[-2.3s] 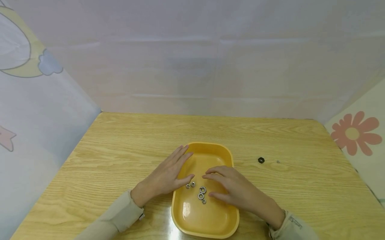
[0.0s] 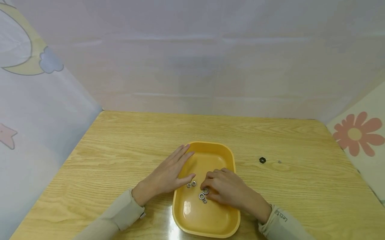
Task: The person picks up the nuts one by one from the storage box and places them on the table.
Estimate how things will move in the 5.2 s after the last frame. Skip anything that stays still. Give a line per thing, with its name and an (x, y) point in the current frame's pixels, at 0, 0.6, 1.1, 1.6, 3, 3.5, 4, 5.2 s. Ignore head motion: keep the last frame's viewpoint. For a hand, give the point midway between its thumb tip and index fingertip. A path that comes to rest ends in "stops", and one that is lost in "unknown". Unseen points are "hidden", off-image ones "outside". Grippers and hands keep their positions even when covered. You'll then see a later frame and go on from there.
large silver hex nut: (206, 191) (205, 189) (206, 187) (209, 183) (235, 169) (241, 169) (250, 167) (273, 161)
right hand: (208, 195) (208, 192) (208, 189) (211, 185) (238, 172) (243, 171) (252, 169) (275, 164)

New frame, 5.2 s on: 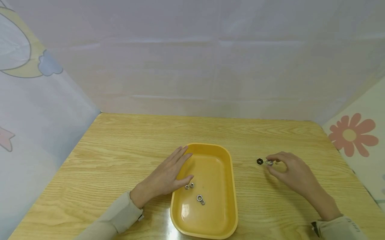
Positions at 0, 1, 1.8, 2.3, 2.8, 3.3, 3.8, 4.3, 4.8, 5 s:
large silver hex nut: (269, 162) (288, 162) (299, 165) stops
right hand: (272, 165) (290, 164) (299, 167) (300, 168) (293, 163) (282, 161) (274, 163) (266, 165) (259, 167) (255, 168)

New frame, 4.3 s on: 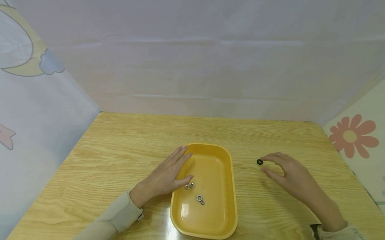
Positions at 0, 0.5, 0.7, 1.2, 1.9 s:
right hand: (266, 165) (259, 168) (255, 169) (247, 172) (236, 177)

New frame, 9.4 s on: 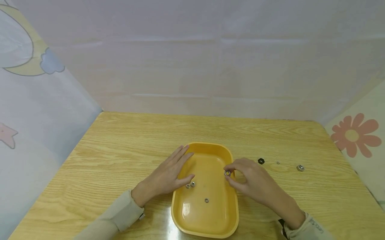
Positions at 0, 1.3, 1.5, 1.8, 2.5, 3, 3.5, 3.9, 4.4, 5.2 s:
large silver hex nut: (227, 173) (244, 163) (247, 161) (252, 159) (261, 156) (270, 152) (276, 151) (286, 150) (296, 152) (303, 156)
right hand: (229, 176) (246, 165) (249, 164) (255, 161) (264, 158) (273, 154) (280, 153) (289, 151) (299, 153) (305, 156)

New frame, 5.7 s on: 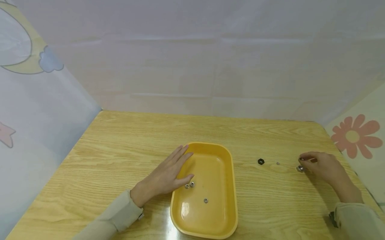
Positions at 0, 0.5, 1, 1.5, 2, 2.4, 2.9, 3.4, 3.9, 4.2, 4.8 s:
right hand: (304, 160) (305, 159) (302, 156) (294, 154) (281, 156) (272, 159) (261, 162) (252, 165) (239, 175) (230, 181) (221, 187)

